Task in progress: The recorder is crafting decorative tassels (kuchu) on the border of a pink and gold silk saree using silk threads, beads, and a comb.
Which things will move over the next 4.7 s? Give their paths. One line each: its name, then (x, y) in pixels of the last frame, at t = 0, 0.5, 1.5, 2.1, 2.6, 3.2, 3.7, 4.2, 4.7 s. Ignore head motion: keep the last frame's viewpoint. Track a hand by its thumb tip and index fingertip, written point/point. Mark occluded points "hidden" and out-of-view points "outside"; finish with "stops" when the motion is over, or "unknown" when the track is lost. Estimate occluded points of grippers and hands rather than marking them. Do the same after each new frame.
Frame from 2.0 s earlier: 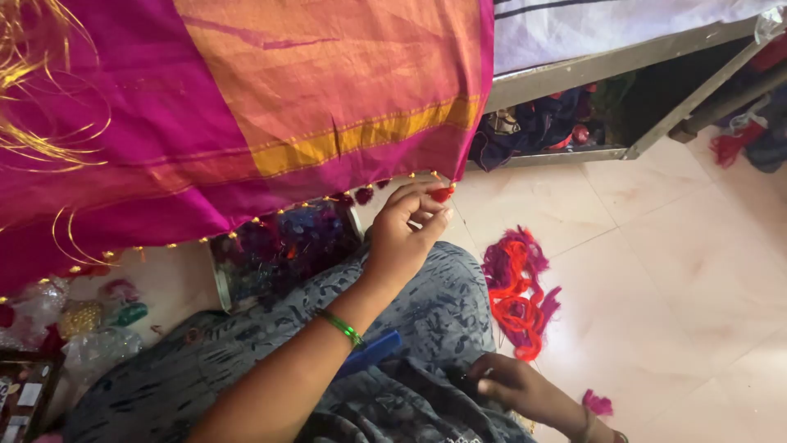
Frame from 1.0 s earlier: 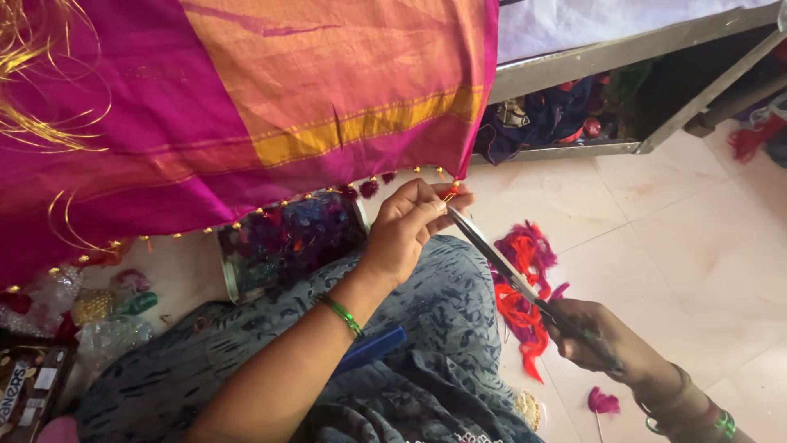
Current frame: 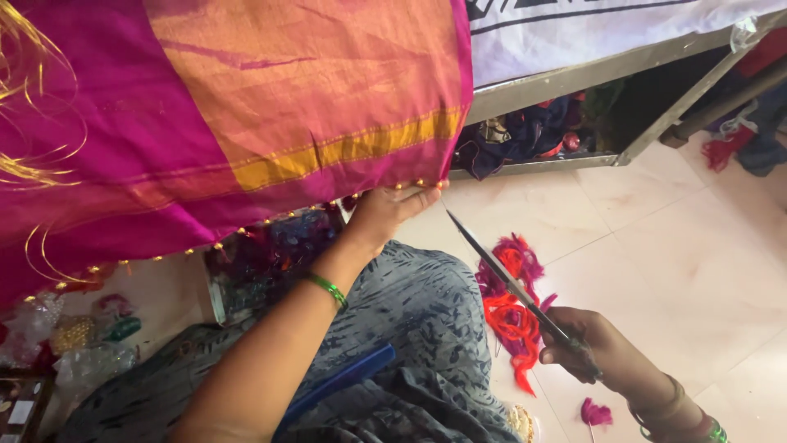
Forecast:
black-handled steel scissors: (521, 295) (530, 288) (499, 223) (488, 228) (474, 342) (412, 374) stops
red silk thread bundle with needle: (429, 208) (418, 206) (417, 224) (421, 223) (408, 267) (373, 319) (318, 285) (305, 263) (424, 277)
pink and gold silk saree: (229, 123) (230, 124) (217, 138) (220, 140) (227, 146) stops
left hand: (434, 195)/(442, 186) (433, 209)/(414, 171) (425, 211)/(434, 213) (426, 217)/(435, 217) (406, 261)/(415, 269) (345, 351)/(358, 357) (251, 304)/(269, 304) (311, 317)/(289, 267) (307, 328)/(299, 325)
right hand: (541, 356)/(550, 345) (544, 348)/(553, 342) (521, 279)/(544, 244) (510, 284)/(541, 257) (513, 375)/(513, 359) (433, 295)/(426, 287) (398, 247)/(387, 244) (286, 308)/(282, 295) (592, 232)/(593, 234)

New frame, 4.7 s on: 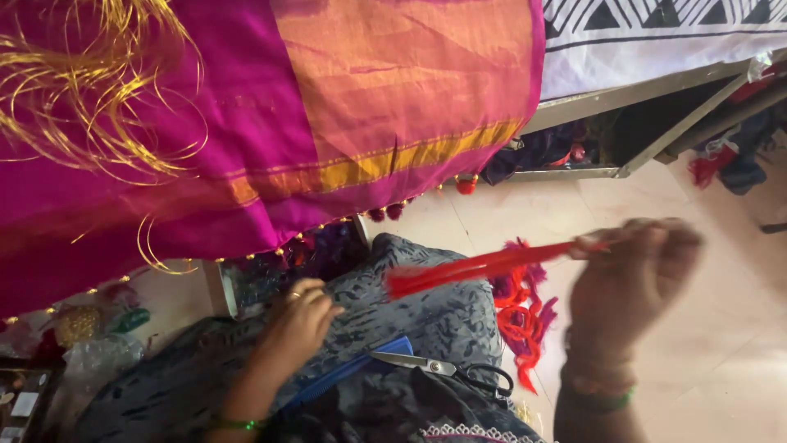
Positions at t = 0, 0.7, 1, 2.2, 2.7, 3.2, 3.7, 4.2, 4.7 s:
red silk thread bundle with needle: (480, 266) (466, 300) (545, 279) (477, 276) (475, 254) (469, 262) (474, 250) (475, 240) (475, 231)
pink and gold silk saree: (305, 128) (305, 128) (305, 128) (305, 104) (313, 114) (315, 116) (314, 117) (316, 114) (335, 109)
left hand: (343, 312)/(334, 310) (409, 328)/(387, 326) (410, 260)/(399, 243) (459, 214)/(459, 215) (470, 236)/(471, 234) (474, 241)/(475, 234) (476, 244)/(478, 240) (479, 246)/(480, 243) (490, 283)/(462, 292)
right hand: (654, 229)/(654, 231) (609, 241)/(606, 240) (706, 256)/(697, 255) (509, 258)/(508, 251) (503, 234)/(491, 220) (507, 229)/(493, 218) (509, 230)/(495, 217) (494, 238)/(494, 226) (525, 227)/(517, 219)

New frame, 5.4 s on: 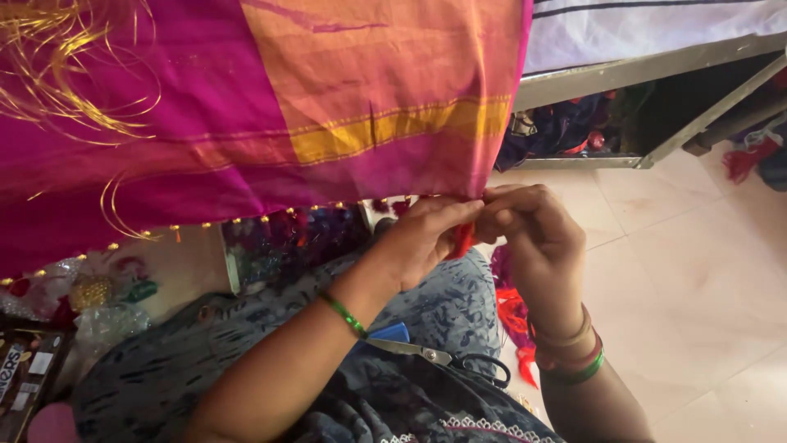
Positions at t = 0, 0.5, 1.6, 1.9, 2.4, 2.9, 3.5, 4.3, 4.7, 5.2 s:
red silk thread bundle with needle: (462, 239) (455, 245) (464, 239) (464, 232) (459, 247) (514, 189) (608, 164) (589, 207) (527, 274) (440, 246)
pink and gold silk saree: (288, 105) (291, 103) (283, 109) (282, 106) (275, 106) (265, 107) (264, 105) (266, 99) (268, 98) (275, 93)
left hand: (476, 203)/(491, 216) (479, 216)/(490, 226) (467, 178)/(480, 196) (476, 188)/(490, 210) (474, 209)/(485, 222) (475, 213)/(484, 221) (456, 218)/(463, 238) (446, 203)/(464, 199) (447, 222)/(451, 215) (448, 215)/(462, 219)
right hand: (502, 213)/(493, 204) (515, 203)/(509, 197) (505, 197)/(510, 202) (506, 197)/(520, 198) (514, 194)/(530, 192) (628, 133)/(643, 143) (770, 162)/(738, 175) (783, 237)/(748, 220) (664, 304)/(648, 310) (438, 307)/(432, 293)

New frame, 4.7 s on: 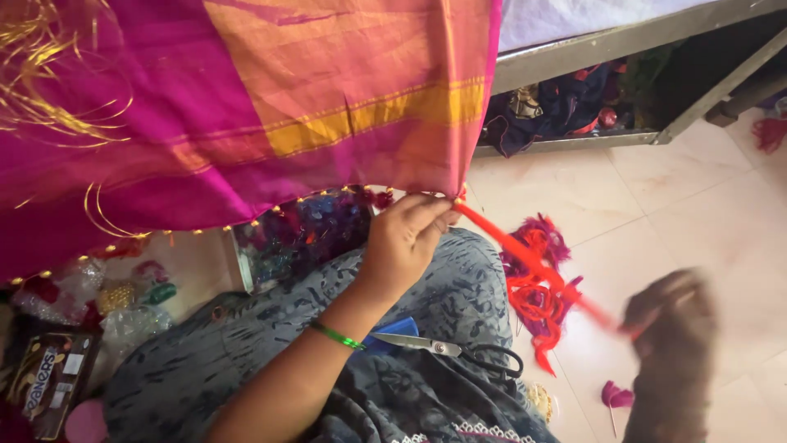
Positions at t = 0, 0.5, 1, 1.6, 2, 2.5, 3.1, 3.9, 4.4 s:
red silk thread bundle with needle: (535, 263) (444, 238) (454, 218) (458, 226) (468, 230) (447, 251) (454, 234) (432, 232) (468, 223)
left hand: (450, 213)/(454, 206) (452, 207)/(465, 209) (444, 221)/(443, 220) (465, 191)/(475, 203) (443, 198)/(445, 185) (450, 204)/(463, 207) (444, 209)/(443, 195) (448, 222)/(437, 208) (466, 202)/(468, 200)
right hand: (681, 289)/(664, 295) (445, 300)/(440, 285) (462, 189)/(450, 193) (470, 214)/(451, 225) (480, 232)/(471, 250) (444, 260)/(438, 274) (464, 208)/(447, 217) (468, 199)/(451, 213) (476, 220)/(456, 216)

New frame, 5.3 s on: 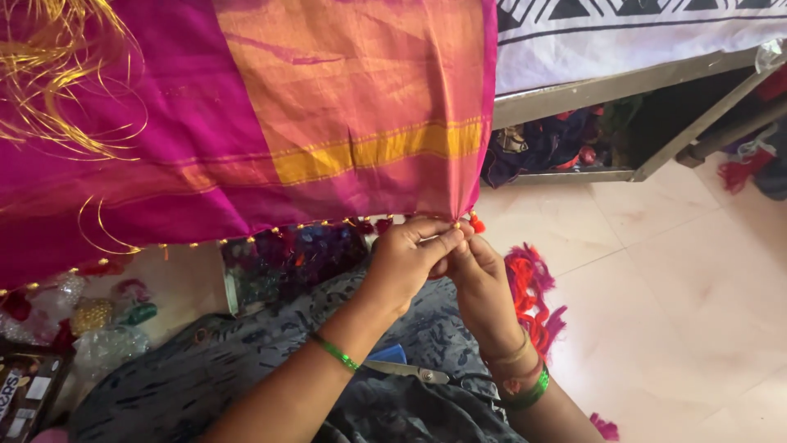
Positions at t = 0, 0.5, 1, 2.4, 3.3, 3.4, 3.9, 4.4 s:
red silk thread bundle with needle: (450, 251) (448, 234) (453, 238) (476, 205) (447, 208) (447, 214) (446, 242) (433, 239)
pink and gold silk saree: (268, 121) (266, 121) (270, 124) (309, 115) (292, 113) (300, 117) (277, 116) (273, 119)
gold zari thread strand: hidden hidden hidden (145, 236) (201, 257) (311, 259) (447, 297) hidden
left hand: (457, 235)/(465, 231) (452, 238)/(452, 235) (452, 234)/(449, 222) (476, 210)/(475, 210) (398, 220)/(420, 205) (421, 215)/(440, 213) (439, 227)/(451, 232) (427, 222)/(439, 228)
right hand: (461, 241)/(442, 239) (465, 226)/(460, 222) (459, 233)/(439, 228) (185, 255)/(150, 242) (229, 267)/(217, 262) (313, 267)/(318, 263) (457, 292)/(457, 296) (649, 269)/(650, 267)

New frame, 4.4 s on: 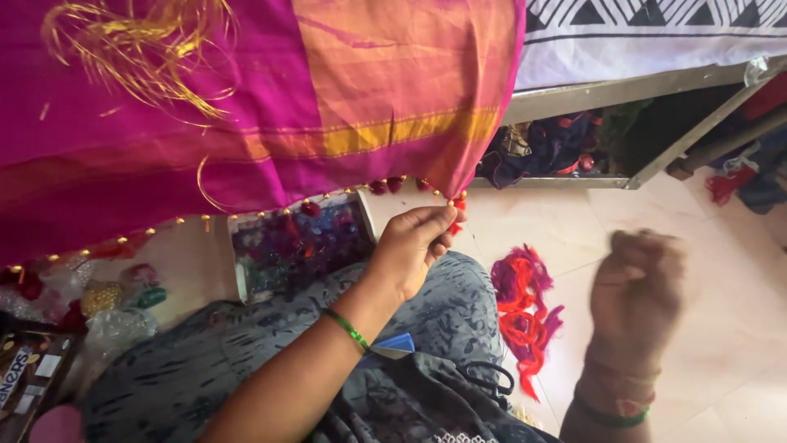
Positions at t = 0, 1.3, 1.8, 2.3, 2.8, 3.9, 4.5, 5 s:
red silk thread bundle with needle: (454, 228) (450, 233) (439, 229) (399, 228) (414, 218) (399, 228) (416, 215) (435, 221)
gold zari thread strand: hidden (453, 265) (441, 216) (427, 198) (430, 205) (414, 205) (437, 204) (445, 219)
left hand: (449, 211)/(460, 217) (453, 220)/(460, 226) (446, 228)/(451, 235) (418, 208)/(423, 200) (424, 216)/(428, 214) (430, 219)/(424, 214) (428, 213)/(424, 208) (438, 222)/(431, 216)
right hand: (663, 259)/(664, 257) (467, 275)/(465, 264) (464, 209)/(443, 198) (423, 184)/(419, 176) (433, 211)/(431, 199) (446, 215)/(419, 206) (444, 202)/(447, 196) (453, 217)/(448, 213)

